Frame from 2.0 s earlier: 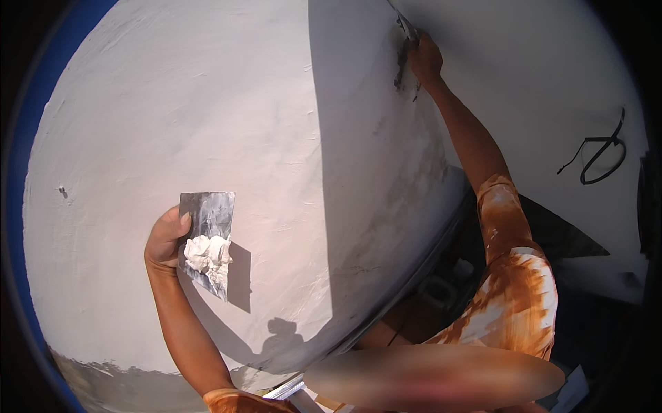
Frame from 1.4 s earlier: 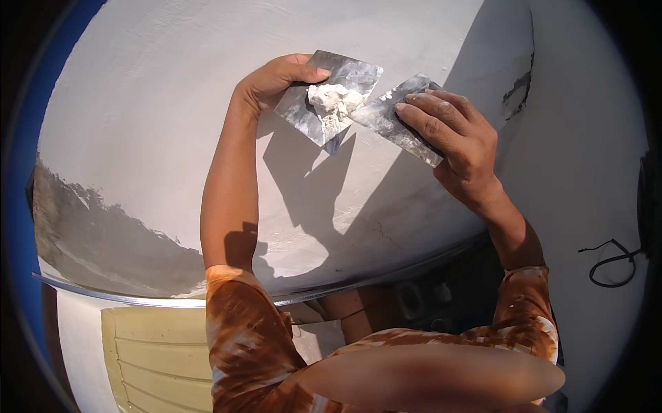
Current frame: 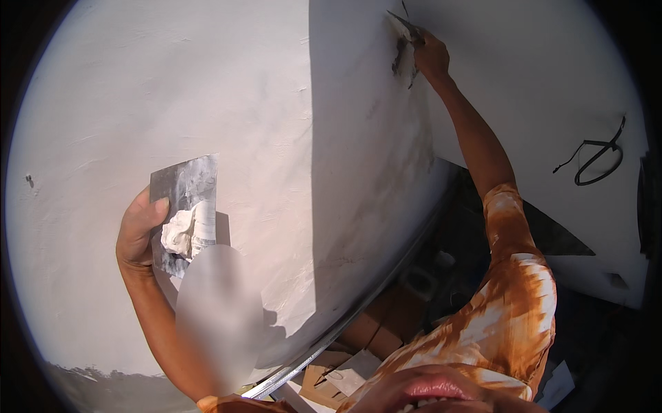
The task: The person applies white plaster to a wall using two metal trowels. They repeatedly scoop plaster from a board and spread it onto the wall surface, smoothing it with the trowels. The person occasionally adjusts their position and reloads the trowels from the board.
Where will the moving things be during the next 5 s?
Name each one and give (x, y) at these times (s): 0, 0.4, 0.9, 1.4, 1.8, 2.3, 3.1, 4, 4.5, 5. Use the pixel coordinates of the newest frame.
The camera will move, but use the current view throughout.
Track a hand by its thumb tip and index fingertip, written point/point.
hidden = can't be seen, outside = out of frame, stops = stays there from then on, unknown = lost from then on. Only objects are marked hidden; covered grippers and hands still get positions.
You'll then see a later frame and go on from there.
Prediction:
small metal trowel: (407, 28) (391, 31) (402, 30) (412, 46) (404, 14) outside outside outside (401, 14) (403, 40)
right hand: (416, 38)/(414, 24) (408, 40)/(401, 24) (410, 43)/(408, 28) (414, 63)/(415, 53) (395, 1)/(394, 1) outside outside outside (421, 18)/(402, 2) (415, 52)/(404, 32)

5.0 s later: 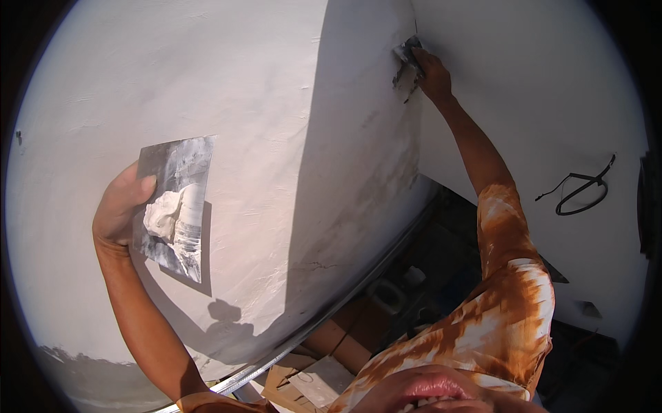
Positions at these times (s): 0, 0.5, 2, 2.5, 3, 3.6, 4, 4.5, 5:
small metal trowel: (411, 55) hidden (421, 47) (427, 23) (397, 45) (401, 28) (405, 21) (414, 21) (418, 65)
right hand: (420, 68)/(413, 48) outside (426, 62)/(422, 45) (426, 33)/(423, 19) (406, 60)/(398, 43) (401, 48)/(396, 26) (412, 32)/(398, 13) (411, 12)/outside (427, 77)/(417, 56)

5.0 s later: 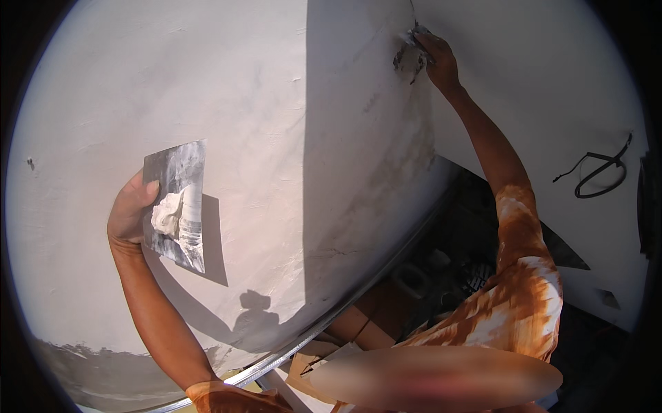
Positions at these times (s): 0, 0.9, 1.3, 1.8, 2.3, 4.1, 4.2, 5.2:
small metal trowel: (417, 42) (386, 58) (400, 57) (405, 67) (407, 77) (421, 33) (419, 32) (403, 78)
left hand: (154, 180)/(171, 159) (151, 182)/(170, 159) (152, 183)/(175, 161) (150, 182)/(166, 159) (149, 184)/(167, 161) (154, 194)/(173, 168) stops
right hand: (428, 54)/(413, 33) (401, 67)/(383, 47) (417, 64)/(398, 47) (416, 77)/(400, 61) (415, 82)/(409, 66) (427, 45)/(429, 35) (422, 45)/(424, 36) (405, 90)/(401, 73)

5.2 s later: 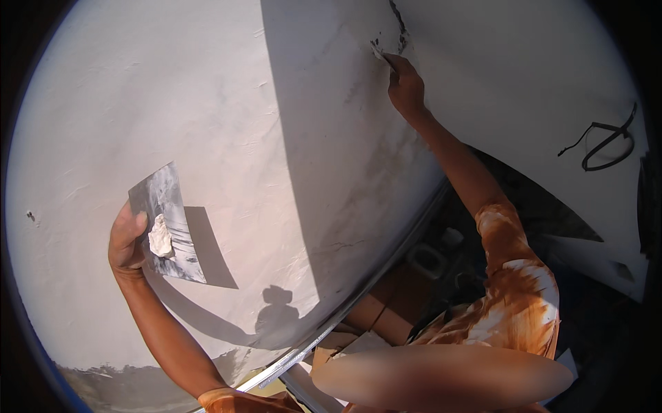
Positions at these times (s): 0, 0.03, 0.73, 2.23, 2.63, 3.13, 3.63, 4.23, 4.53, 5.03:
large rectangular metal trowel: (165, 225) (165, 226) (167, 218) (167, 218) (166, 218) (165, 222) (165, 221) (161, 222) (159, 220) (166, 202)
small metal trowel: (385, 58) (392, 54) (374, 60) (372, 55) (368, 27) (391, 75) (385, 93) (386, 62) (416, 63) (416, 198)
left hand: (141, 215)/(155, 185) (141, 215)/(155, 185) (143, 210)/(157, 180) (144, 208)/(157, 179) (143, 209)/(158, 179) (141, 212)/(154, 182) (141, 211)/(154, 181) (136, 213)/(150, 182) (135, 212)/(149, 181) (138, 195)/(152, 169)
right hand: (389, 70)/(381, 53) (391, 63)/(387, 45) (382, 74)/(377, 57) (384, 66)/(374, 50) (374, 45)/(372, 37) (400, 80)/(385, 68) (396, 92)/(390, 76) (394, 74)/(391, 59) (409, 72)/(410, 57) (419, 197)/(418, 190)

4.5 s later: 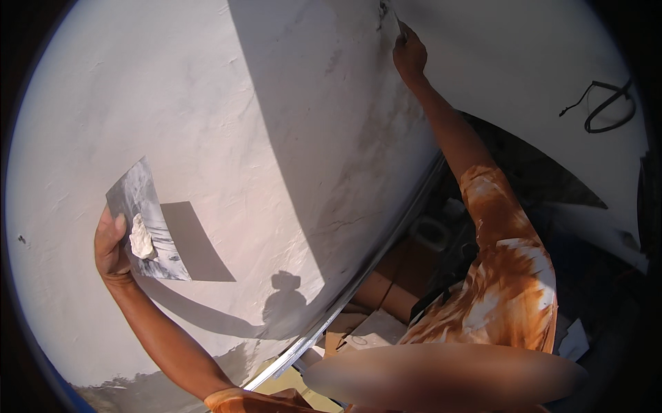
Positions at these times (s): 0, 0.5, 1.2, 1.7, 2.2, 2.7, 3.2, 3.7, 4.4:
large rectangular metal trowel: (144, 223) (149, 203) (427, 330) (408, 331) (382, 358) (406, 344) (133, 163) (139, 164) (141, 172)
small metal trowel: (400, 30) (415, 170) (455, 292) (425, 391) (432, 352) (472, 323) (424, 38) outside (390, 17)
left hand: (117, 219)/(130, 185) (119, 201)/(131, 171) (425, 352)/(424, 320) (385, 334)/(391, 325) (358, 360)/(362, 349) (392, 349)/(394, 340) (99, 179)/(118, 187) (108, 184)/(126, 178) (108, 187)/(121, 184)
right hand: (394, 39)/(393, 24) (418, 169)/(416, 161) (462, 276)/(453, 274) (442, 398)/(420, 390) (436, 358)/(431, 348) (483, 313)/(466, 303) (426, 46)/(430, 36) (374, 0)/outside (395, 27)/(389, 11)

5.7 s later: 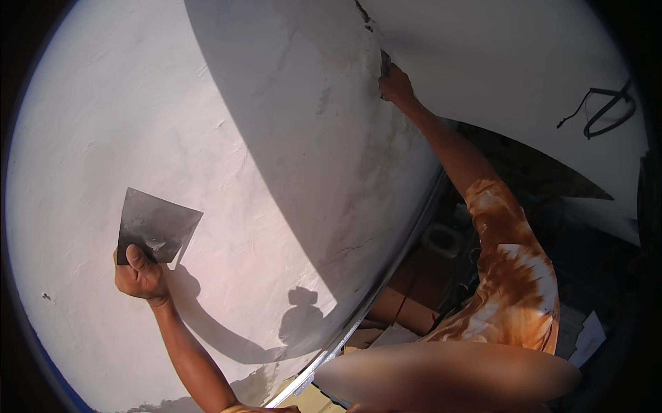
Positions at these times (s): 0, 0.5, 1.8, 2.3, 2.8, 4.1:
large rectangular metal trowel: (156, 227) (156, 230) (155, 227) (151, 218) (365, 320) (160, 274)
small metal trowel: (384, 68) (364, 54) (395, 79) (393, 156) (400, 350) (386, 78)
left hand: (127, 244)/(141, 245) (125, 244)/(140, 248) (126, 243)/(139, 245) (124, 237)/(137, 226) (349, 329)/(350, 311) (131, 292)/(146, 284)
right hand: (383, 80)/(382, 72) (375, 70)/(369, 51) (393, 97)/(391, 83) (395, 163)/(391, 148) (419, 347)/(390, 355) (388, 85)/(386, 74)

